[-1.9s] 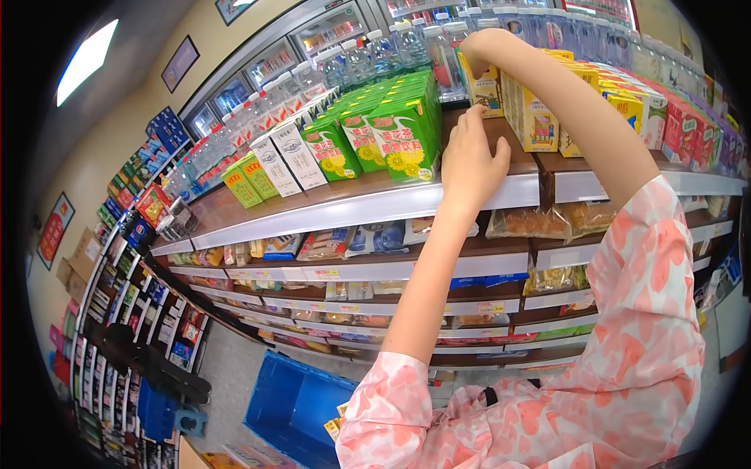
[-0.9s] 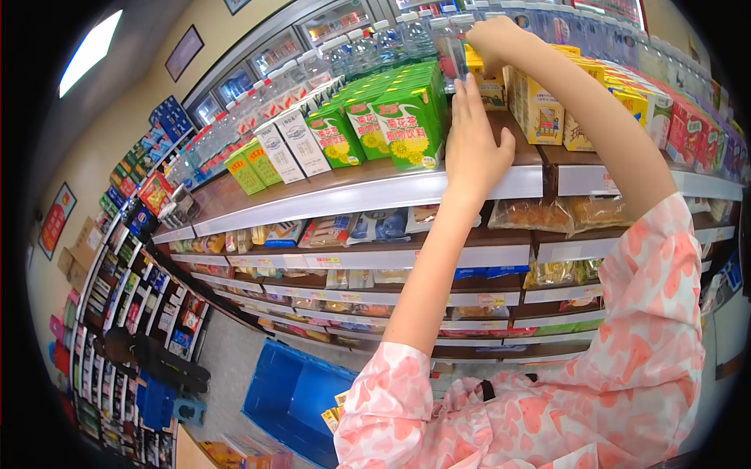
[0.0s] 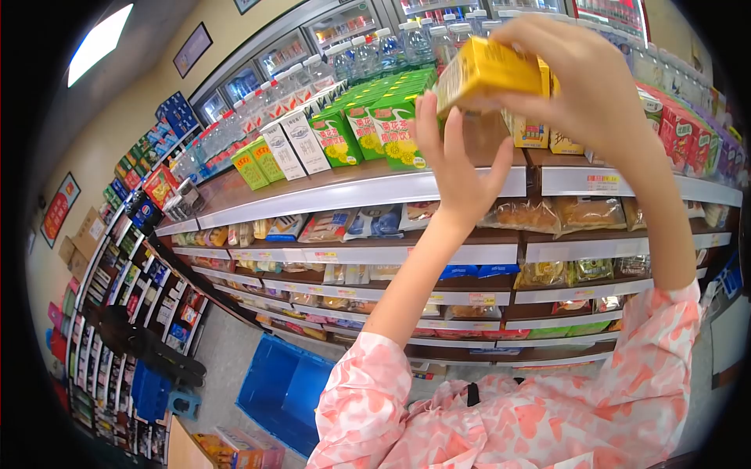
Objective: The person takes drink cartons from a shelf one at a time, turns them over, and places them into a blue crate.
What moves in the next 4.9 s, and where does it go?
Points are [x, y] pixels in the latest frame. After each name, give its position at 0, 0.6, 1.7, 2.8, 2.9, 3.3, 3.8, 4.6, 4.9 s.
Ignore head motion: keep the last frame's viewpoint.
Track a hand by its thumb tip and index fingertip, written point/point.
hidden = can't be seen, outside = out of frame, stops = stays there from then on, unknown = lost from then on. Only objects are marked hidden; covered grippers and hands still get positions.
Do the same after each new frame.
yellow milk tea carton: [493, 77] [446, 314] [338, 365] [314, 417] [314, 417] [316, 412] stops
left hand: [504, 142]/[452, 105] [449, 324]/[430, 321] [354, 385]/[337, 365] [323, 419]/[315, 420] [323, 419]/[316, 420] [325, 414]/[316, 416] [329, 414]/[321, 418] [330, 376]/[327, 368] [348, 343]/[349, 337]
right hand: [504, 93]/[504, 45] [476, 329]/[483, 292] [345, 369]/[352, 355] [334, 376]/[333, 372] [334, 379]/[334, 375] [341, 383]/[343, 380] [349, 388]/[349, 384] [352, 381]/[350, 376] [366, 341]/[367, 338]

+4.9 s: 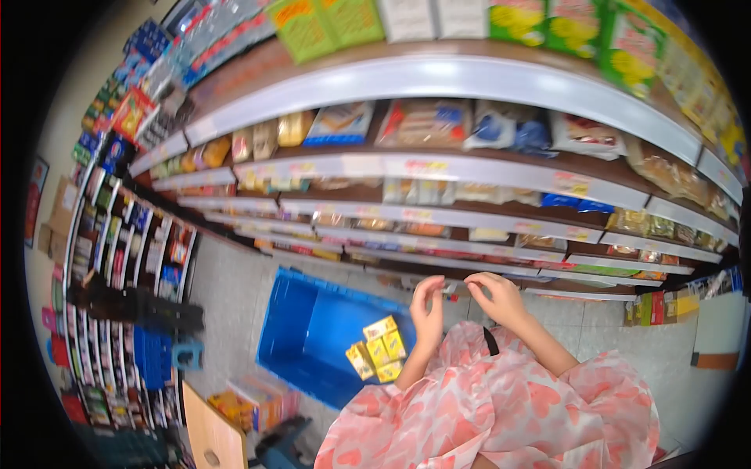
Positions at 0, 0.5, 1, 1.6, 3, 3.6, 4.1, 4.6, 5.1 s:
yellow milk tea carton: hidden [633, 19] [633, 19] [633, 19] [638, 26] [685, 63] [696, 74] [685, 66] [706, 79]
left hand: [438, 289]/[439, 280] [525, 278]/[524, 273] [695, 168]/[705, 157] [687, 107]/[692, 100] [684, 107]/[687, 106] unknown
right hand: [472, 288]/[471, 282] [605, 227]/[604, 234] [696, 185]/[699, 187] unknown

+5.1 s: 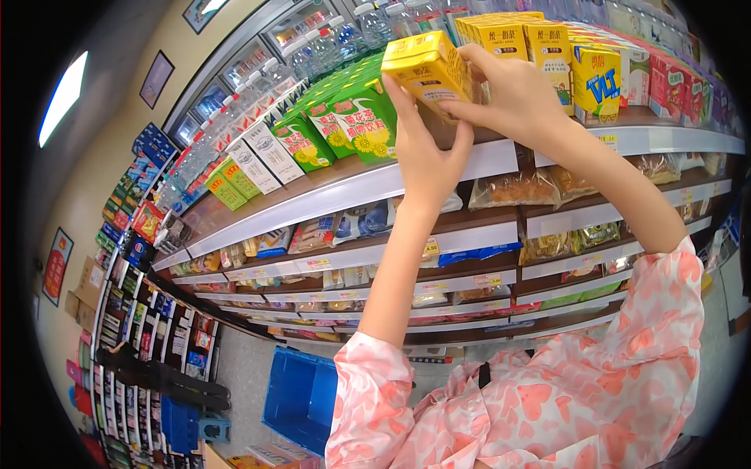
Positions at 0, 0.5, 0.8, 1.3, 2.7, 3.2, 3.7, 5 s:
yellow milk tea carton: [432, 77] [440, 286] [423, 315] [395, 359] [359, 397] [372, 391] [376, 389] [380, 391]
left hand: [466, 122]/[376, 77] [498, 293]/[480, 250] [441, 352]/[402, 325] [421, 366]/[383, 363] [367, 398]/[353, 396] [381, 392]/[366, 388] [384, 391]/[371, 386] [382, 397]/[369, 390]
right hand: [446, 107]/[455, 60] [459, 277]/[441, 243] [433, 331]/[429, 301] [400, 372]/[403, 350] [361, 398]/[362, 384] [377, 401]/[380, 387] [393, 403]/[399, 391] [393, 408]/[395, 394]

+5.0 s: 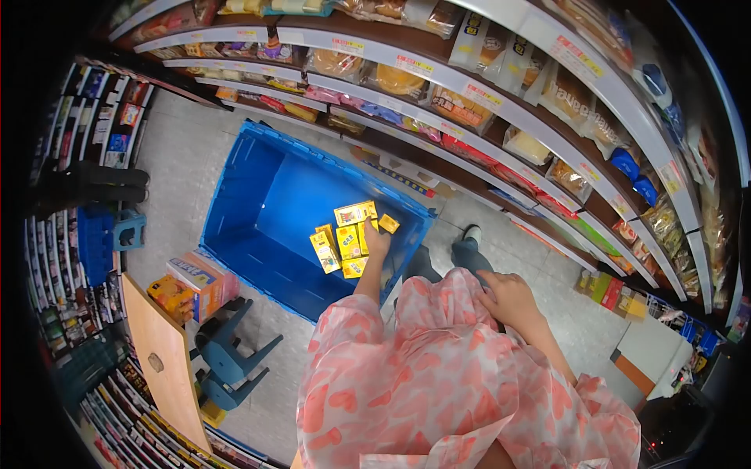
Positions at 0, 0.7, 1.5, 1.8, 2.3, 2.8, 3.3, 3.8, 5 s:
left hand: [385, 232]/[368, 215] [525, 210]/[527, 185] unknown
right hand: [479, 296]/[482, 274] [592, 254]/[592, 235] unknown

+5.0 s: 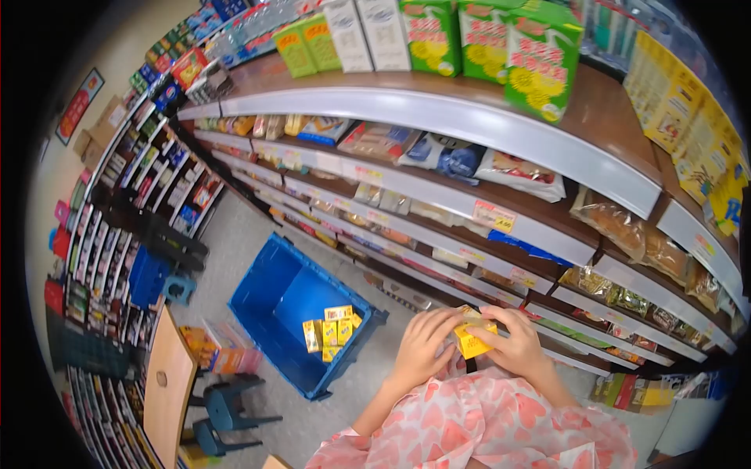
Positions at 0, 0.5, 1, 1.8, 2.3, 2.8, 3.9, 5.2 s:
yellow milk tea carton: [474, 335] [421, 334] [339, 325] [306, 349] [319, 365] [329, 369] [332, 369] hidden
left hand: [453, 345]/[457, 313] [420, 352]/[413, 316] [346, 338]/[334, 304] [303, 352]/[302, 346] [313, 368]/[318, 363] [326, 369]/[329, 365] [329, 370]/[332, 364] [386, 273]/[391, 267]
right hand: [482, 342]/[471, 330] [431, 341]/[414, 323] [352, 332]/[335, 315] [329, 342]/[318, 320] [329, 342]/[324, 321] [330, 345]/[325, 326] [337, 351]/[335, 334] [508, 292]/[508, 274]

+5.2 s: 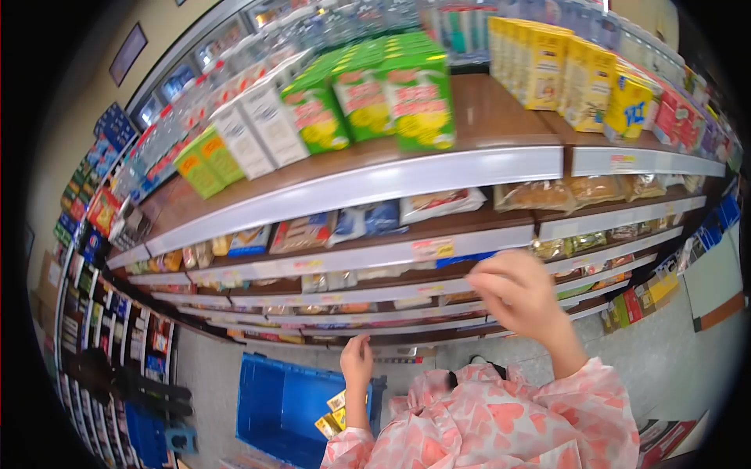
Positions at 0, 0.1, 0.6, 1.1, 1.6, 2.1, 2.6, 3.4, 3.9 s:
yellow milk tea carton: [544, 70] [544, 70] [544, 70] [544, 70] [545, 73] [551, 74] [587, 72] [487, 323] [427, 366]
left hand: [366, 343]/[368, 336] [385, 328]/[388, 321] [518, 211]/[538, 201] [545, 76]/[525, 37] [547, 101]/[512, 55] [546, 91]/[517, 54] [551, 74]/[555, 49] [470, 335]/[462, 316] [433, 378]/[400, 365]
right hand: [480, 302]/[472, 289] [562, 308]/[573, 297] unknown

